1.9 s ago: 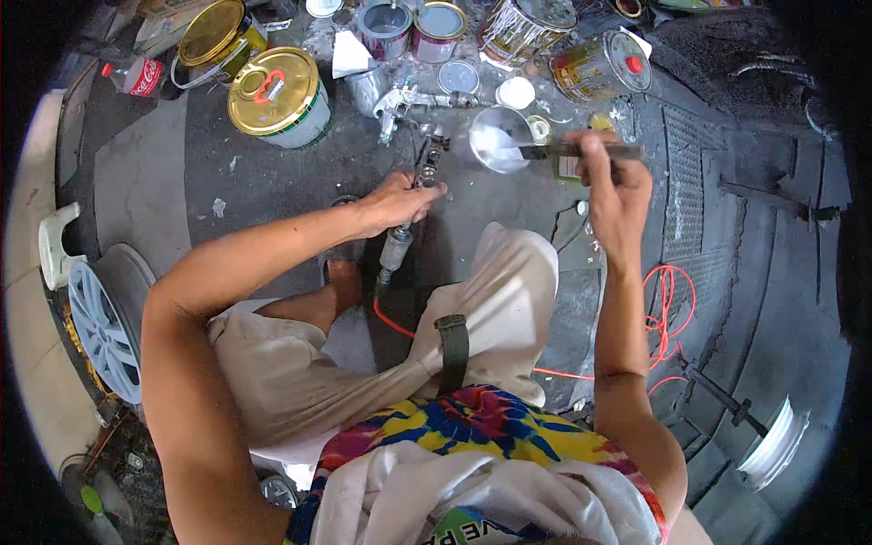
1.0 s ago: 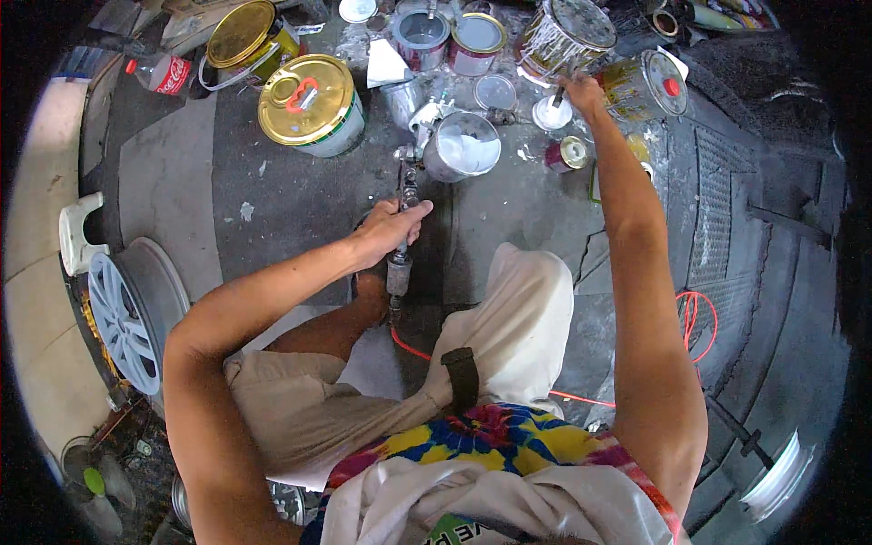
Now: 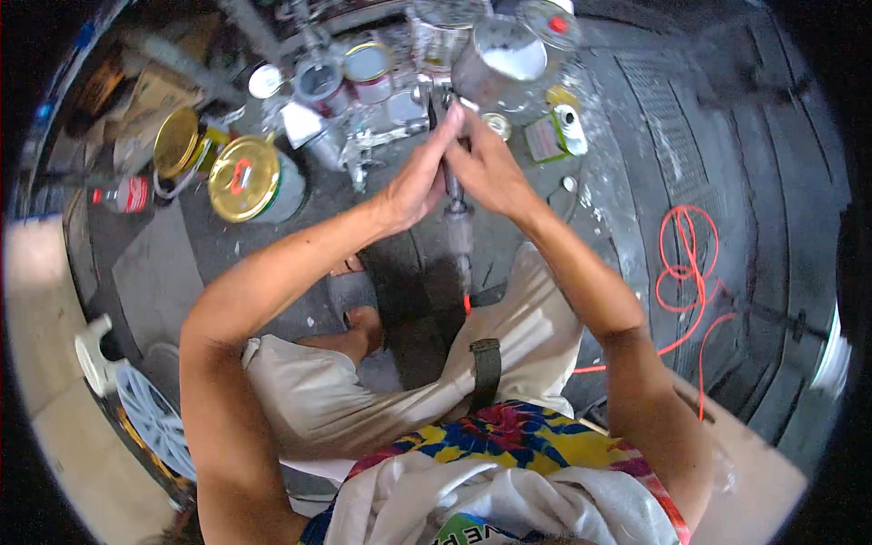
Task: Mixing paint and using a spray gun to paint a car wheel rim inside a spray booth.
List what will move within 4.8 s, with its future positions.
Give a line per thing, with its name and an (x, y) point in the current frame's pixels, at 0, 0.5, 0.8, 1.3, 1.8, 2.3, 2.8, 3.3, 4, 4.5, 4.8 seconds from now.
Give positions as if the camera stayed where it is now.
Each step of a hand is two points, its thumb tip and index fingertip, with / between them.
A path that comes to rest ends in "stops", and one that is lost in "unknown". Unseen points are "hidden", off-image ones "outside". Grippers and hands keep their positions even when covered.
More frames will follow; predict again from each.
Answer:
metal spray gun with paint cup: (447, 106) (669, 148) (672, 219) (654, 254) (646, 249) (645, 245) (649, 241) (718, 248) (722, 249) (679, 233) (665, 228)
left hand: (455, 112)/(484, 124) (683, 155)/(649, 167) (682, 206)/(638, 166) (670, 254)/(624, 234) (659, 244)/(615, 224) (658, 238)/(612, 221) (667, 234)/(626, 210) (658, 277)/(656, 277) (665, 279)/(662, 278) (676, 209)/(644, 204) (659, 211)/(621, 205)
right hand: (441, 148)/(447, 110) (653, 146)/(649, 141) (658, 224)/(648, 222) (650, 253)/(626, 261) (640, 247)/(616, 264) (638, 241)/(617, 258) (644, 236)/(627, 244) (712, 245)/(703, 250) (724, 247)/(707, 250) (669, 229)/(669, 228) (657, 224)/(657, 226)

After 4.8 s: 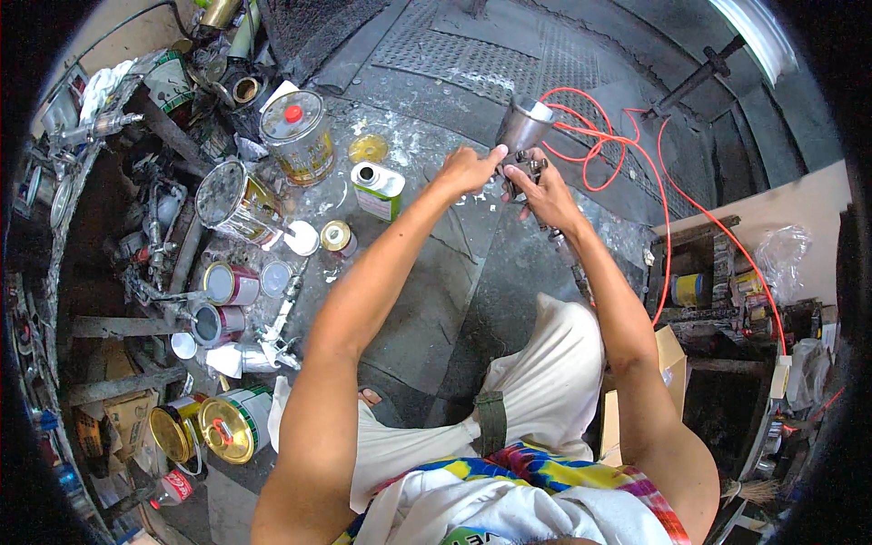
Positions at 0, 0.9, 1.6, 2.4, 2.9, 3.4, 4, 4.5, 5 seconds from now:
metal spray gun with paint cup: (525, 155) (518, 167) (493, 124) (639, 174) hidden hidden hidden hidden hidden
left hand: (506, 149)/(479, 179) (510, 156)/(482, 179) (474, 128)/(496, 169) (664, 208)/(603, 287) unknown
right hand: (509, 167)/(515, 163) (513, 172)/(512, 172) (594, 366)/(601, 352) unknown

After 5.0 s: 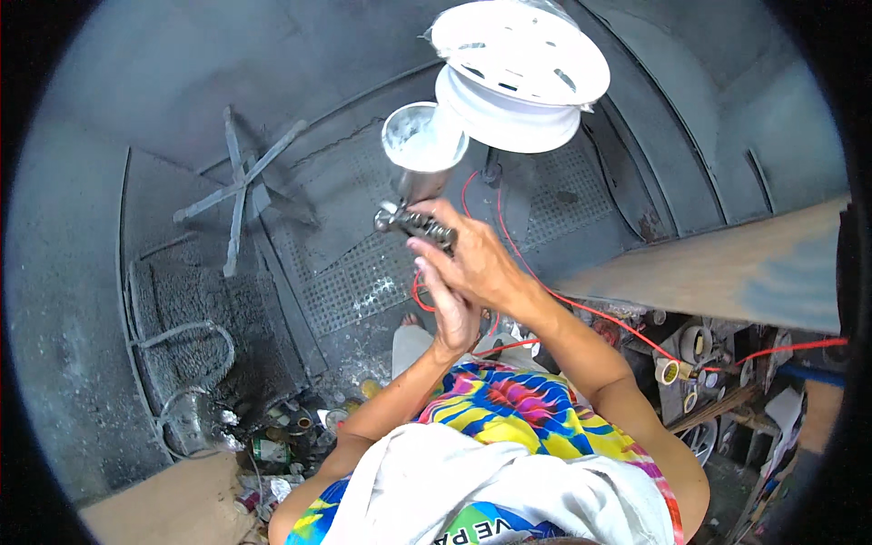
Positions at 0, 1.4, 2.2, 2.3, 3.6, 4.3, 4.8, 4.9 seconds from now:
metal spray gun with paint cup: (420, 221) (368, 231) (403, 261) (416, 260) (509, 229) (598, 256) (634, 261) (635, 259)
left hand: (416, 262)/(449, 228) (408, 293)/(410, 278) (427, 348)/(426, 343) (438, 350)/(441, 346) (442, 119)/(452, 125) (427, 140)/(436, 144) (429, 147)/(440, 153) (432, 150)/(442, 156)
right hand: (420, 245)/(419, 205) (346, 239)/(353, 217) (370, 288)/(381, 256) (384, 285)/(398, 248) (495, 244)/(518, 234) (583, 256)/(599, 266) (620, 256)/(631, 270) (623, 255)/(633, 268)

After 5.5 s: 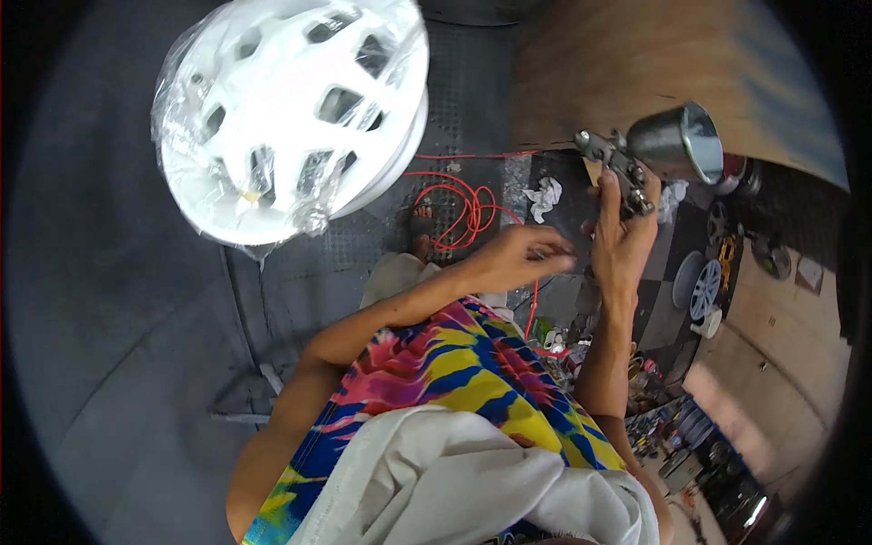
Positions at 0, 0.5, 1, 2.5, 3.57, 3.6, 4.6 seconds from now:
metal spray gun with paint cup: (617, 161) (556, 211) (528, 200) (578, 182) (527, 182) (526, 182) (554, 186)
clear plastic wrap: (286, 123) (332, 135) (348, 127) (301, 150) (356, 114) stops
left hand: (560, 261)/(564, 255) (353, 118)/(345, 96) (353, 129)/(341, 123) (551, 282)/(556, 273) (360, 120)/(352, 111) (359, 119)/(352, 110) (355, 117)/(352, 104)
right hand: (611, 177)/(622, 164) (558, 242)/(573, 204) (522, 233)/(545, 192) (564, 191)/(575, 176) (521, 210)/(536, 180) (521, 209)/(538, 178) (553, 211)/(578, 176)

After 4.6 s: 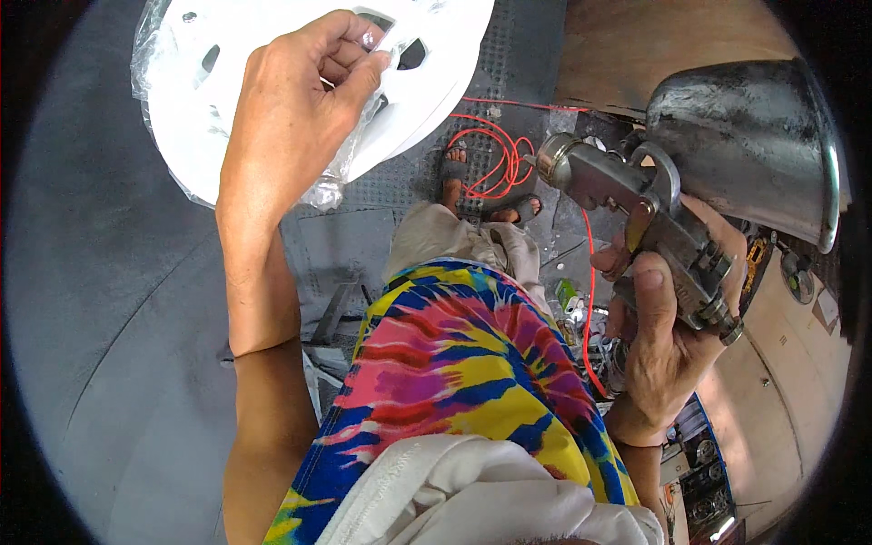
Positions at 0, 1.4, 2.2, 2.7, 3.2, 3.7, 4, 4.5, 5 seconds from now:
metal spray gun with paint cup: (650, 211) (683, 206) (656, 225) (670, 212) (684, 205) (651, 226) (647, 229) (684, 209) (676, 218)
right hand: (647, 253)/(679, 202) (688, 245)/(693, 209) (659, 267)/(684, 220) (677, 262)/(691, 212) (697, 248)/(690, 210) (652, 279)/(677, 233) (655, 276)/(681, 226) (689, 260)/(703, 217) (678, 274)/(695, 224)

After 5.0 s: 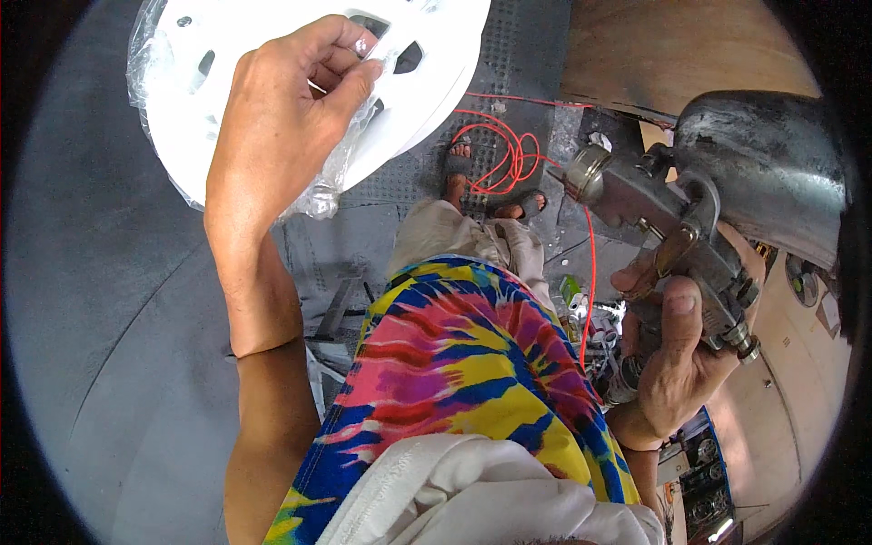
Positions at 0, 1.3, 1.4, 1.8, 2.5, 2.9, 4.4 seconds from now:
metal spray gun with paint cup: (679, 225) (699, 209) (685, 215) (689, 230) (653, 275) (609, 242) (603, 129)
clear plastic wrap: (376, 54) (377, 59) (379, 63) (410, 56) (435, 57) (404, 106) (358, 80)
left hand: (371, 70)/(368, 50) (372, 71)/(366, 58) (373, 74)/(366, 62) (380, 71)/(375, 59) (386, 86)/(386, 68) (362, 132)/(365, 121) (398, 235)/(408, 242)
right hand: (678, 284)/(698, 231) (696, 256)/(713, 221) (686, 258)/(706, 220) (690, 273)/(705, 239) (640, 313)/(659, 279) (601, 275)/(618, 242) (593, 155)/(596, 135)

